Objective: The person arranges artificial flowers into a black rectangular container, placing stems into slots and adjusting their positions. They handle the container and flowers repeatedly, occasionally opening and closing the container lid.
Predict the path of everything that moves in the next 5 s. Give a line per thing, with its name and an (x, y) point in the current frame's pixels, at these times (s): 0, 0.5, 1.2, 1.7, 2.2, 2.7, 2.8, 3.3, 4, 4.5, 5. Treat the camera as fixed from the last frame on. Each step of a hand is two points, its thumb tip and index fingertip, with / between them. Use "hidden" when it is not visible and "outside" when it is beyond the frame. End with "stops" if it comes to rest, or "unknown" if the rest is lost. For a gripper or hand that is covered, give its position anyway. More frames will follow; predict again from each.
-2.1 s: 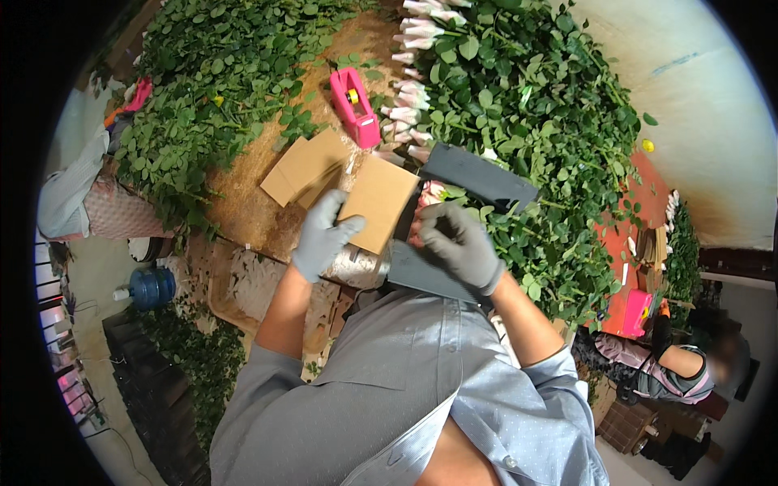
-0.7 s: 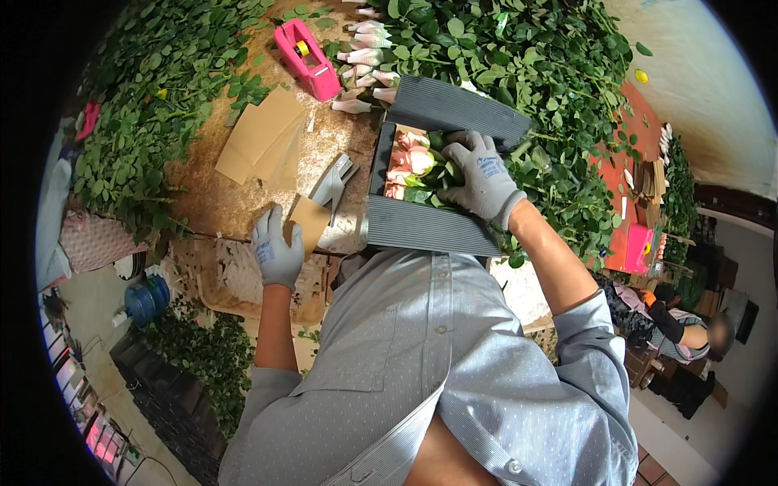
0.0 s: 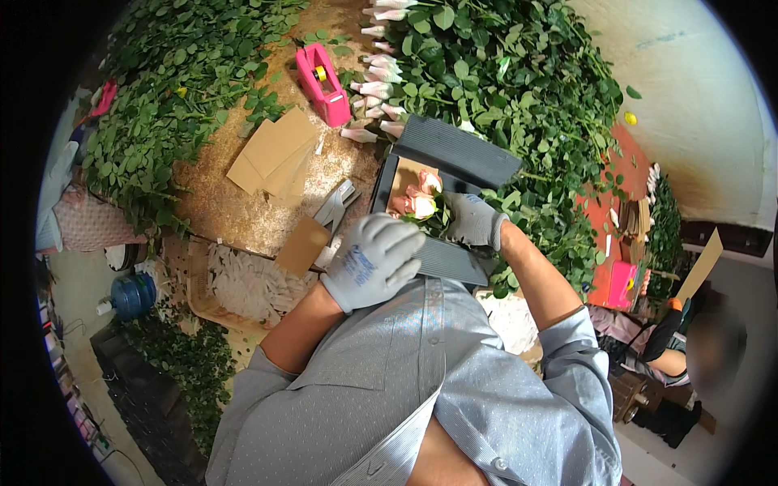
brown cardboard piece: (407, 177) (407, 177) (407, 177) (407, 177) (412, 189) (375, 184) (340, 171) (361, 187) (351, 162) (359, 172) (360, 180)
bunch of pink roses: (438, 207) (530, 191) (720, 87) (460, 73) (450, 73) stops
black corrugated sheet: (450, 176) (450, 176) (450, 176) (450, 176) (450, 176) (450, 176) (431, 196) (431, 192) (427, 191) (428, 192) (434, 270)
left hand: (413, 262)/(417, 238) (410, 269)/(417, 246) (409, 242)/(416, 222) (408, 250)/(399, 212) (404, 213)/(395, 186) (367, 186)/(374, 172) (342, 168)/(351, 159) (352, 178)/(362, 174) (340, 164)/(342, 161) (362, 181)/(347, 154) (385, 238)/(410, 234)
right hand: (442, 233)/(438, 207) (533, 206)/(536, 163) (699, 83)/(706, 51) (477, 79)/(492, 50) (428, 200)/(438, 195) (433, 212)/(433, 188) (460, 179)/(465, 156) (466, 174)/(476, 150) (489, 242)/(488, 214) (472, 179)/(485, 148) (538, 139)/(534, 125)

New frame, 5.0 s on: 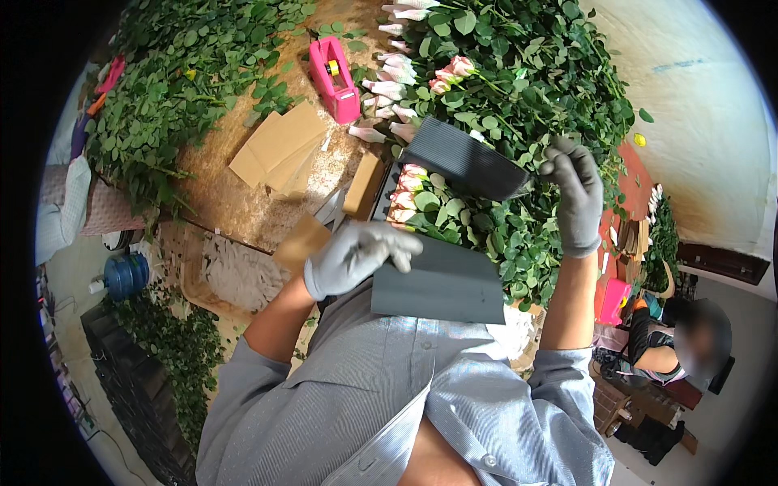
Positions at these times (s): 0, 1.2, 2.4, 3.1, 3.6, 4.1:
brown cardboard piece: hidden hidden (414, 201) (391, 182) (356, 186) (322, 191)
bunch of pink roses: (428, 200) (426, 203) (554, 66) (510, 74) stops
black corrugated sheet: (438, 283) (422, 272) (425, 278) (420, 269) (420, 269) (429, 246)
left hand: (390, 247)/(415, 244) (383, 255)/(388, 219) (387, 253)/(382, 219) (383, 188)/(368, 171) (338, 206)/(327, 180) (376, 208)/(378, 195)
right hand: (552, 159)/(549, 144) (436, 219)/(431, 176) (560, 86)/(566, 55) (400, 199)/(410, 190) (424, 296)/(427, 234) (460, 278)/(454, 238)

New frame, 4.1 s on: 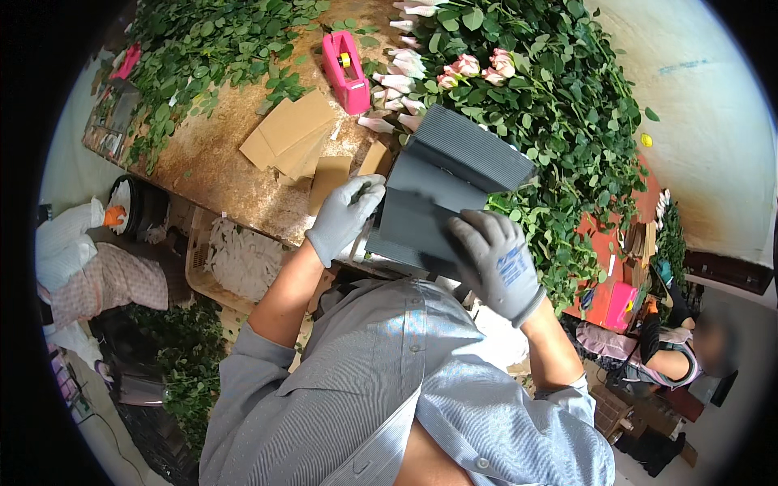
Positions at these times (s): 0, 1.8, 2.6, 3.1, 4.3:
black corrugated sheet: (432, 231) (475, 115) (481, 119) stops
left hand: (381, 193)/(384, 182) (401, 244)/(400, 214) (406, 252)/(413, 217) (397, 250)/(405, 224) (399, 246)/(402, 224)
right hand: (462, 264)/(457, 221) (534, 77)/(542, 77) (405, 182)/(394, 175) (377, 198)/(384, 171) (373, 182)/(378, 161)

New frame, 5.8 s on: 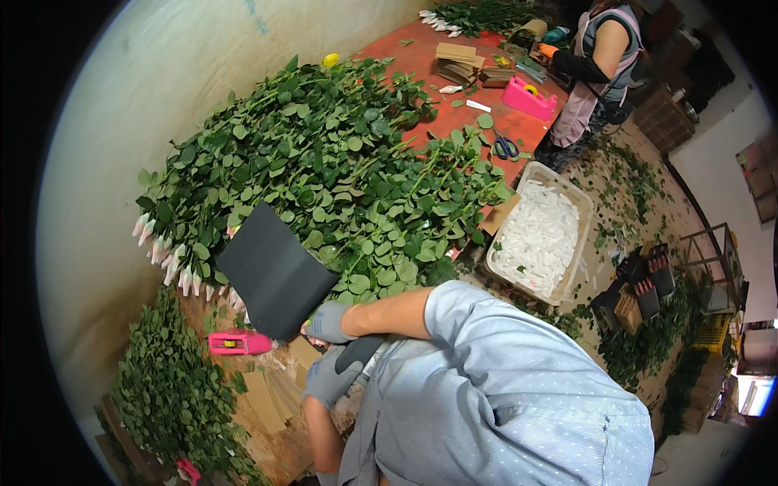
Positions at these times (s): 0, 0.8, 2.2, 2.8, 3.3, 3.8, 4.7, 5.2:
single pink rose stem: hidden (325, 325) (316, 356) (402, 49) outside (575, 168) (527, 323) hidden
left hand: (361, 365)/(349, 350) (345, 350)/(338, 340) (327, 341)/(319, 330) (323, 335)/(316, 330) (321, 333)/(314, 331) (314, 333)/(307, 325) (349, 371)/(337, 357) (393, 408)/(377, 398)
right hand: (313, 338)/(318, 341) (327, 326)/(313, 314) (320, 354)/(306, 350) (410, 23)/outside unknown

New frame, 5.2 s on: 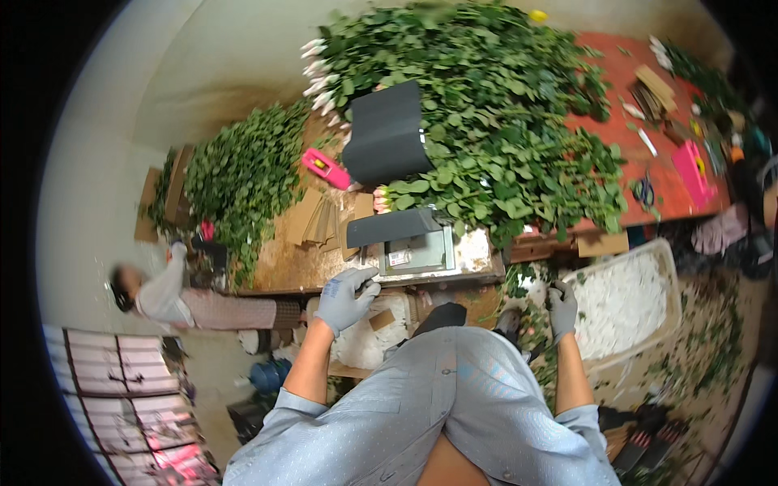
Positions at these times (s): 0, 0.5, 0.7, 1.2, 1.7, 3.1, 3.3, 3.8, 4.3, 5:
single pink rose stem: hidden hidden hidden hidden hidden hidden hidden hidden (471, 79) outside
left hand: (377, 285)/(376, 269) (375, 233)/(370, 215) (394, 237)/(392, 230) (389, 243)/(388, 239) (391, 251)/(390, 232) (391, 249)/(395, 231) (390, 250)/(395, 232) (390, 249)/(395, 236) (394, 247)/(395, 236) (397, 252)/(402, 234)
right hand: (552, 292)/(555, 283) (405, 214)/(398, 200) (392, 201)/(392, 194) (410, 204)/(410, 199) (408, 221)/(404, 218) (433, 70)/(429, 64) (455, 74)/(454, 69) (464, 82)/(464, 74) (474, 77)/(474, 74) (467, 9)/outside

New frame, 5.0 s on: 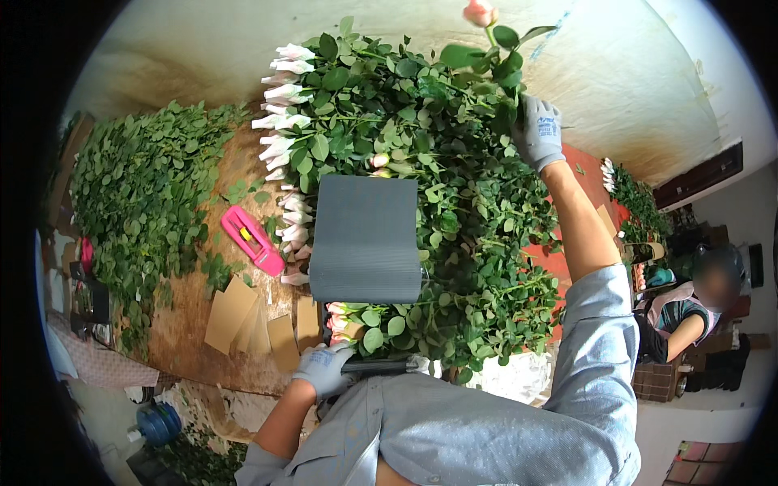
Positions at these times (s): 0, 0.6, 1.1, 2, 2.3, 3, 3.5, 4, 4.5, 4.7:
black corrugated sheet: (366, 238) (366, 238) (366, 238) (366, 238) (366, 238) (366, 238) (366, 238) (368, 243) (400, 238) (388, 347)
single pink rose stem: (503, 63) (384, 337) (379, 332) (365, 336) (366, 338) (366, 343) (365, 345) (364, 347) (364, 347) hidden
left hand: (352, 377)/(351, 352) (356, 376)/(350, 355) (356, 377)/(350, 357) (358, 381)/(352, 360) (360, 381)/(354, 352) (360, 380)/(353, 338) (360, 381)/(351, 342) (320, 363)/(310, 329) (312, 346)/(295, 304) (320, 366)/(325, 342)
right hand: (514, 123)/(519, 93) (450, 319)/(441, 303) (420, 336)/(412, 319) (362, 332)/(354, 326) (365, 330)/(358, 325) (361, 321)/(359, 313) (361, 318)/(358, 311) (415, 253)/(430, 231) (463, 265)/(443, 253) (396, 299)/(384, 306)

